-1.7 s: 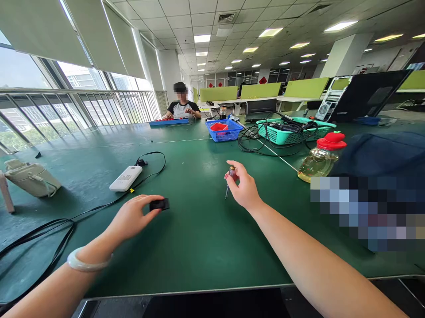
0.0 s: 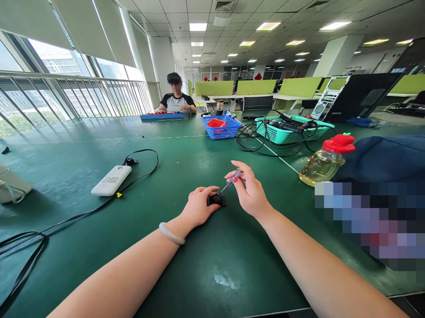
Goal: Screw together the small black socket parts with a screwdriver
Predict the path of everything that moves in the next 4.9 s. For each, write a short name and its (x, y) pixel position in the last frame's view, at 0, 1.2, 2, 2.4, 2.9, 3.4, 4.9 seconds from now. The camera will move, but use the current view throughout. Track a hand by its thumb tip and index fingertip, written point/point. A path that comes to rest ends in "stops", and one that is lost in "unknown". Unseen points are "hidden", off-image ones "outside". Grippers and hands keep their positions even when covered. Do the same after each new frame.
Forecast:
right hand: (234, 178)/(230, 163) (237, 173)/(237, 160) (236, 172)/(237, 159) (241, 167)/(240, 160) (239, 168)/(241, 163) (235, 170)/(238, 168) (231, 177)/(234, 176)

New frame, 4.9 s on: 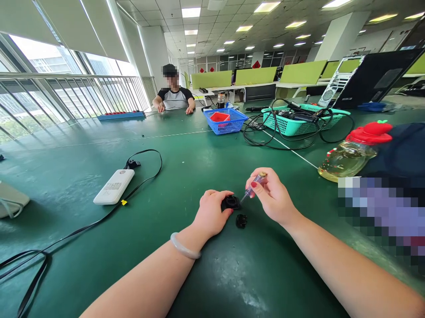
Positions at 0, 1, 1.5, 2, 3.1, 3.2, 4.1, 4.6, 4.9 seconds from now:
clear-handled screwdriver: (252, 188) (250, 184) (243, 196) (244, 189) (266, 185) (267, 184) (264, 184) stops
black rectangular socket frame: (230, 202) (230, 203) (230, 203) (231, 203) (229, 203) (231, 204) (171, 231) (66, 251) (66, 251)
black socket insert with metal contacts: (241, 221) (241, 221) (241, 221) (241, 221) (241, 221) (241, 221) (175, 232) (56, 238) (60, 230)
left hand: (229, 210)/(233, 195) (228, 210)/(234, 195) (231, 211)/(235, 197) (230, 210)/(235, 195) (228, 201)/(226, 192) (239, 211)/(236, 190) (182, 238)/(181, 230) (82, 233)/(73, 225) (65, 222)/(70, 214)
right hand: (252, 180)/(253, 178) (252, 176)/(250, 169) (243, 196)/(236, 188) (244, 188)/(239, 181) (274, 167)/(272, 165) (275, 166)/(272, 165) (271, 165)/(269, 165) (267, 166)/(266, 166) (266, 167)/(265, 166)

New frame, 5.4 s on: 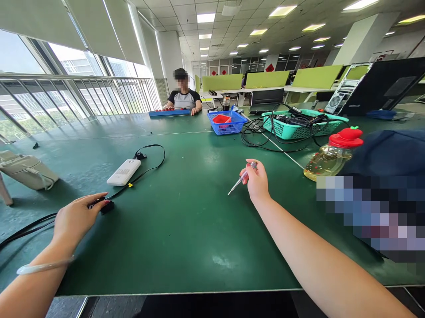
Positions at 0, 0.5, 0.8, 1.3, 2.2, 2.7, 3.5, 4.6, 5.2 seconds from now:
clear-handled screwdriver: (242, 178) (242, 179) (241, 179) (241, 179) (241, 180) (241, 179) (239, 181) (233, 182) (237, 183)
black rectangular socket frame: hidden hidden hidden hidden (90, 211) (107, 203) (108, 205) (142, 202) (218, 195)
left hand: (105, 198)/(104, 196) (105, 201)/(107, 196) (106, 201)/(104, 199) (108, 204)/(111, 201) (92, 211)/(92, 208) (111, 203)/(108, 190) (116, 203)/(112, 193) (143, 207)/(146, 197) (220, 201)/(226, 180)
right hand: (245, 163)/(246, 162) (244, 163)/(245, 162) (243, 163)/(244, 162) (243, 164)/(244, 163) (242, 163)/(243, 163) (241, 164)/(243, 163) (239, 165)/(241, 164) (234, 165)/(234, 166) (234, 165)/(234, 167)

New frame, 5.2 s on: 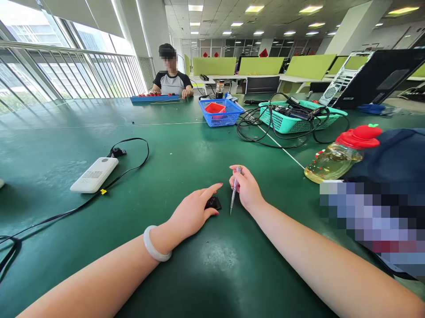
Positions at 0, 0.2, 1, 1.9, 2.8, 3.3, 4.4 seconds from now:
left hand: (215, 210)/(221, 185) (210, 212)/(214, 187) (212, 211)/(213, 200) (213, 210)/(214, 201) (212, 211)/(212, 201) (212, 209)/(213, 201) (210, 209)/(213, 197)
right hand: (232, 168)/(231, 169) (232, 168)/(233, 172) (244, 175)/(240, 164) (247, 170)/(244, 162) (237, 172)/(237, 165) (242, 168)/(238, 167) (240, 185)/(238, 173)

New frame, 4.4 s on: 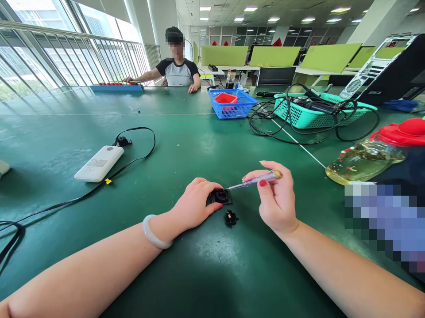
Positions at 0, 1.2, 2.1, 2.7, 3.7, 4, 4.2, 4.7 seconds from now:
clear-handled screwdriver: (255, 180) (265, 189) (262, 173) (255, 174) (251, 180) stops
black rectangular socket frame: (220, 197) (220, 182) (228, 215) (126, 217) hidden hidden hidden hidden
black socket insert with metal contacts: (230, 218) (230, 218) (234, 223) (131, 221) (45, 212) hidden hidden hidden
black round socket body: (222, 195) (65, 224) stops
left hand: (220, 205)/(223, 192) (213, 187)/(222, 172) (241, 231)/(233, 211) (131, 223)/(130, 213) (44, 205)/(50, 197) (61, 208)/(63, 203) (65, 209)/(68, 203) (65, 211)/(66, 207)
right hand: (261, 181)/(260, 167) (267, 195)/(271, 186) (268, 170)/(267, 159) (264, 160)/(262, 155) (256, 164)/(253, 159) stops

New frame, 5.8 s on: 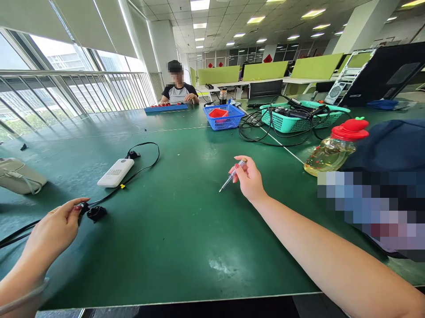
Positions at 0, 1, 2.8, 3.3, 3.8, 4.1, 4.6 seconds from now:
black rectangular socket frame: hidden hidden hidden (93, 215) (90, 217) (93, 219) (198, 189)
black socket insert with metal contacts: (83, 208) (93, 207) hidden hidden hidden hidden hidden
right hand: (234, 163)/(234, 160) (235, 163)/(235, 160) (234, 163)/(234, 160) (234, 164)/(234, 161) (234, 163)/(234, 161) (233, 164)/(233, 161) (229, 174)/(227, 165)

